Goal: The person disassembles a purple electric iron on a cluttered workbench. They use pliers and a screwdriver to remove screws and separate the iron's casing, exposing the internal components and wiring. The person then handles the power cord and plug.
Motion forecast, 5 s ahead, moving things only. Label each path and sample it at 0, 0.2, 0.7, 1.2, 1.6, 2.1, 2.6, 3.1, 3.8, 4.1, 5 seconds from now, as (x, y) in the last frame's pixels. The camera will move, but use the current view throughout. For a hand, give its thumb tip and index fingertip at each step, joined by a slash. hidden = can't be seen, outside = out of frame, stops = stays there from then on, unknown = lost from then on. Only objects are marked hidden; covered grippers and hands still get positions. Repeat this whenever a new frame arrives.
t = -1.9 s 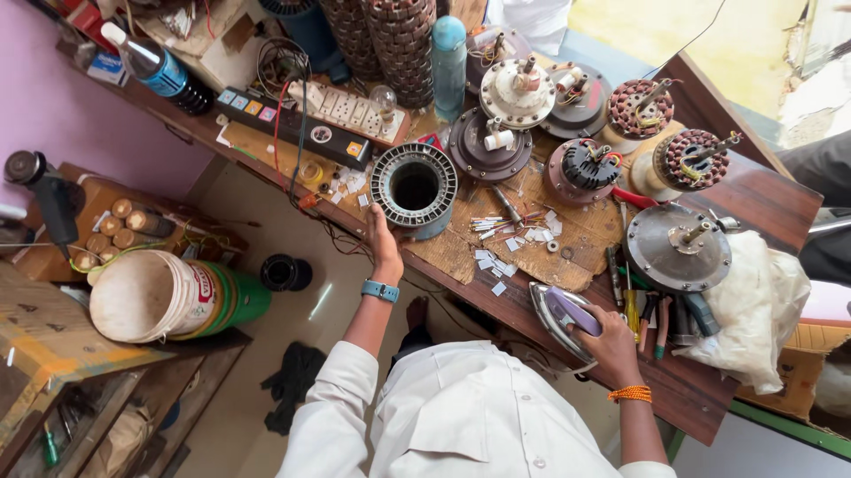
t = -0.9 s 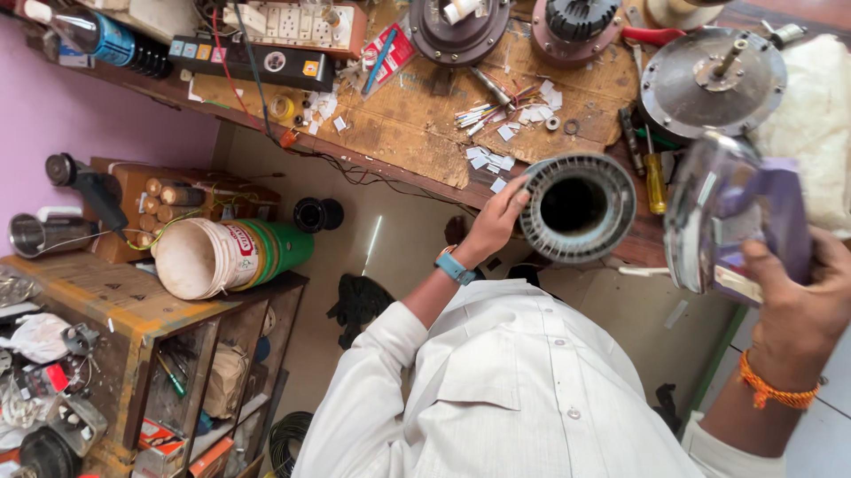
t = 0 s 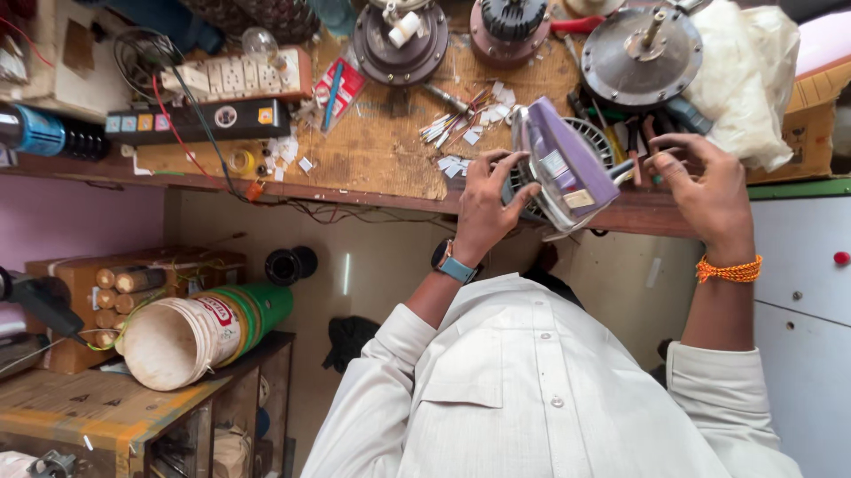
purple electric iron: (565, 166) (586, 164) (648, 137) (648, 140) (641, 141) (644, 150) (642, 149) (646, 149) (636, 152) (634, 148) (637, 135)
small green screwdriver: (602, 130) (602, 130) (590, 122) (577, 114) (643, 137) (587, 187) (577, 195) (593, 192) (577, 199) (571, 195) (587, 172)
left hand: (534, 188)/(521, 155) (557, 188)/(533, 152) (615, 157)/(541, 115) (590, 175)/(560, 99) (577, 168)/(559, 113) (578, 174)/(566, 124) (586, 178)/(561, 135) (584, 185)/(564, 137) (571, 191)/(555, 148) (570, 192)/(553, 146) (584, 184)/(577, 131)
right hand: (660, 155)/(658, 140) (667, 133)/(657, 124) (635, 130)/(628, 119) (625, 130)/(613, 121) (694, 154)/(669, 140) (663, 200)/(642, 176) (626, 206)/(615, 174) (644, 202)/(636, 172) (614, 201)/(607, 178) (612, 203)/(606, 179) (615, 169)/(624, 163)

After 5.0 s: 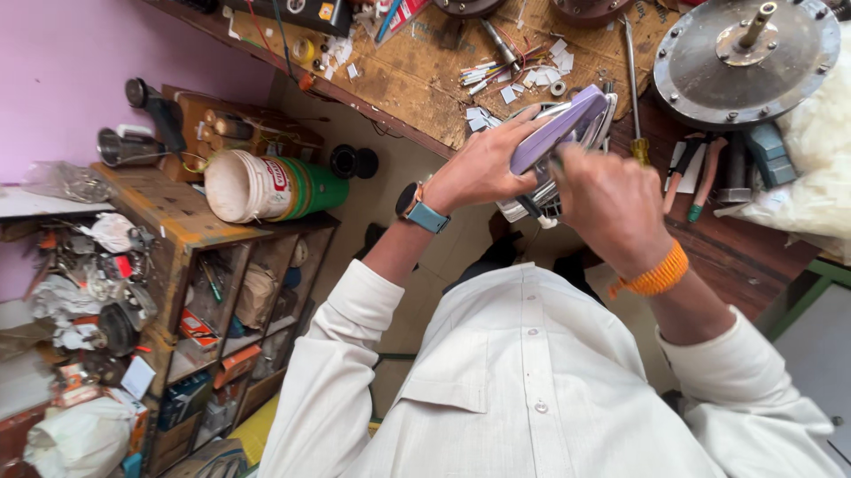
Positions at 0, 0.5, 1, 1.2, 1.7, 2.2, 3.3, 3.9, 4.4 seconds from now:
purple electric iron: (561, 141) (549, 159) (543, 155) stops
small green screwdriver: (556, 166) (627, 206) (648, 220) (645, 208) (603, 180) (603, 180) hidden hidden hidden
small gray rectangular cover plate: hidden hidden (439, 100) (415, 102) (411, 92) stops
large gray ceiling fan motor: (745, 60) (745, 60) (745, 60) (745, 60) (745, 60) (745, 60) (832, 54) (847, 93) (808, 128)
left hand: (533, 175)/(551, 119) (520, 131)/(537, 124) (437, 77)/(447, 78) (414, 71)/(415, 80) (415, 70)/(408, 69) (436, 194)/(437, 191) (433, 260)/(439, 246) (424, 225)/(433, 228) (426, 281)/(427, 278)
right hand: (555, 170)/(570, 168) (630, 211)/(622, 200) (646, 225)/(647, 217) (631, 216)/(651, 199) (711, 233)/(709, 221) outside outside outside outside

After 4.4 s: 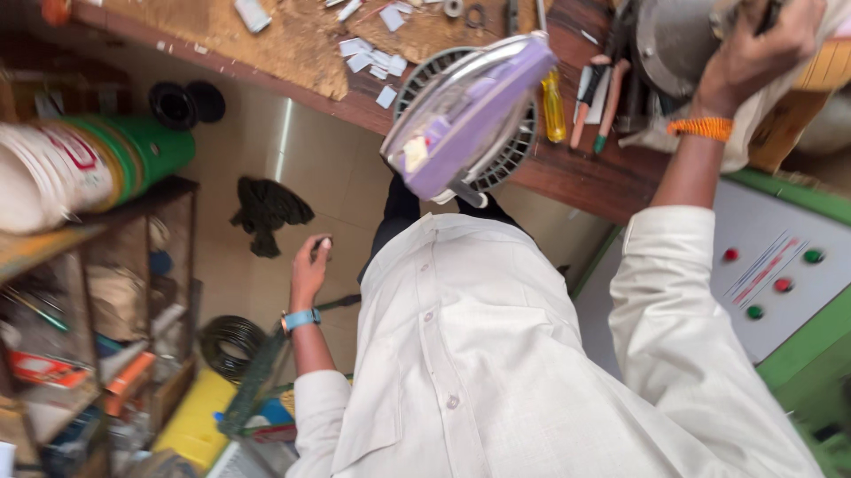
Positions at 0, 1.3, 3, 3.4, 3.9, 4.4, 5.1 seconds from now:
large gray ceiling fan motor: (691, 40) hidden hidden hidden hidden hidden (713, 37)
teal-handled pliers: hidden hidden hidden hidden hidden (86, 307) (470, 253)
left hand: (328, 242)/(328, 237) (284, 275)/(279, 272) (88, 300)/(84, 300) (9, 240)/outside (81, 225)/(77, 222) (127, 299)/(123, 287) (316, 242)/(314, 214)
right hand: outside (450, 141)/(448, 123) unknown

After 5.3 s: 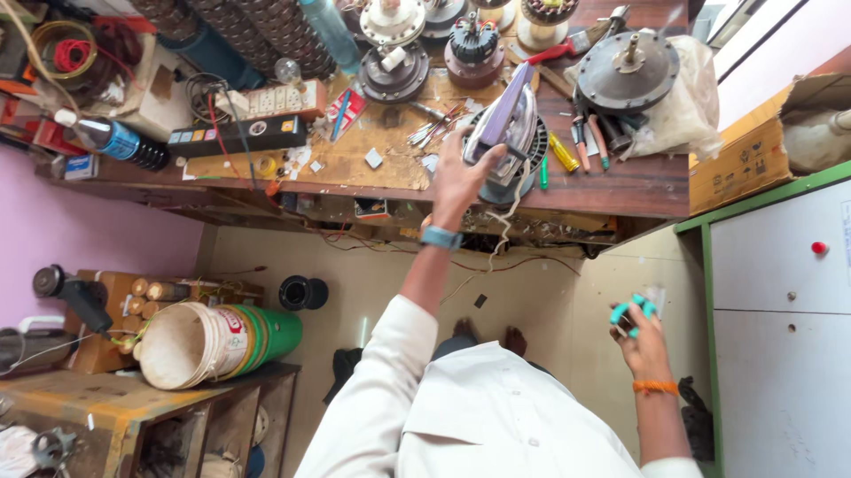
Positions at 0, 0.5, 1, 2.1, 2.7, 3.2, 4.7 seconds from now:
purple electric iron: (503, 119) (506, 130) (501, 132) (503, 132) stops
teal-handled pliers: (636, 309) (569, 247) (510, 184) (516, 179) (519, 177) (519, 177) (530, 183)
left hand: (499, 153)/(468, 131) (491, 164)/(486, 114) (472, 158)/(459, 134) (505, 155)/(439, 120) (501, 158)/(456, 134) (503, 155)/(463, 131) (501, 164)/(463, 135)
right hand: (629, 305)/(631, 299) (572, 270)/(560, 237) (515, 190)/(493, 184) (517, 181)/(501, 181) (531, 162)/(508, 175) (526, 158)/(505, 175) (526, 166)/(504, 185)

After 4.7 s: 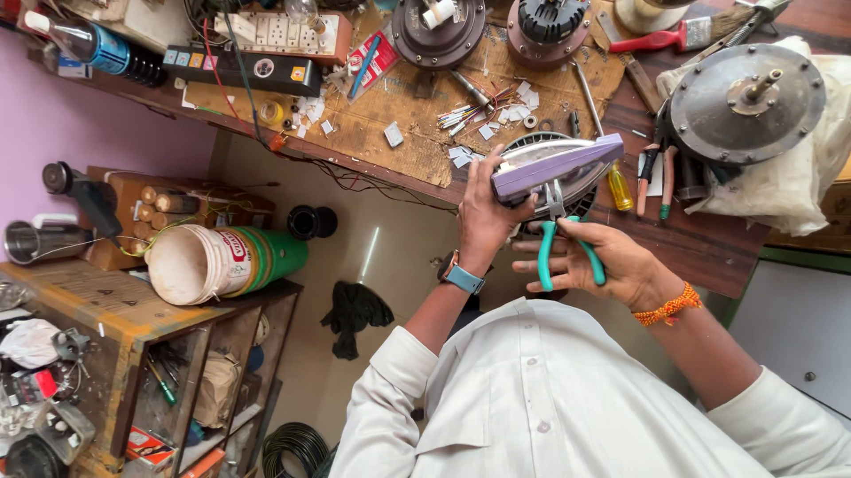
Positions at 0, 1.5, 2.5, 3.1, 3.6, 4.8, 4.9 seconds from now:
purple electric iron: (556, 169) (556, 181) stops
teal-handled pliers: (561, 239) (567, 249) (586, 248) (565, 256) (614, 241) (566, 252) (562, 250)
left hand: (536, 198)/(499, 152) (538, 210)/(506, 172) (539, 212)/(508, 178) (545, 217)/(510, 183) (541, 220)/(516, 185) (551, 217)/(514, 180) (551, 218)/(514, 180)
right hand: (563, 218)/(532, 229) (576, 220)/(535, 238) (584, 217)/(565, 249) (573, 226)/(543, 246) (597, 217)/(596, 251) (578, 224)/(544, 235) (575, 223)/(544, 235)

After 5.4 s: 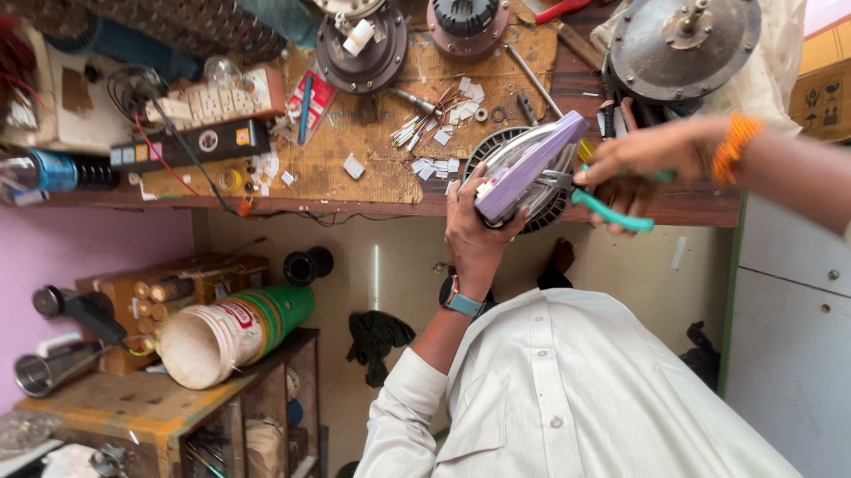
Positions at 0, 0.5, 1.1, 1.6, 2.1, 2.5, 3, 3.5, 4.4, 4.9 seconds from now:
purple electric iron: (531, 169) (525, 170) (530, 162) (532, 162) (508, 163) (514, 158) (526, 157) (526, 156) (526, 143) (525, 143)
small green screwdriver: hidden (563, 172) (563, 172) (563, 172) (563, 172) (563, 172) (563, 172) (563, 172) (555, 152) (555, 158)
teal-handled pliers: (601, 194) (660, 201) (565, 165) (549, 152) (550, 165) (555, 164) (556, 155) (576, 112) stops
left hand: (527, 206)/(485, 178) (519, 212)/(473, 153) (491, 183)/(501, 100) (489, 172)/(530, 108) (488, 182)/(492, 181) (486, 179)/(492, 169) (494, 176)/(512, 156) (497, 173)/(504, 162) (500, 164)/(498, 159) (503, 153)/(510, 139)
right hand: (572, 179)/(588, 208) (643, 202)/(648, 210) (571, 178)/(577, 153) (558, 167)/(562, 141) (559, 179)/(564, 155) (565, 179)/(566, 148) (567, 167)/(567, 141) (571, 141)/(569, 133) (540, 175)/(548, 165) (549, 173)/(553, 163)

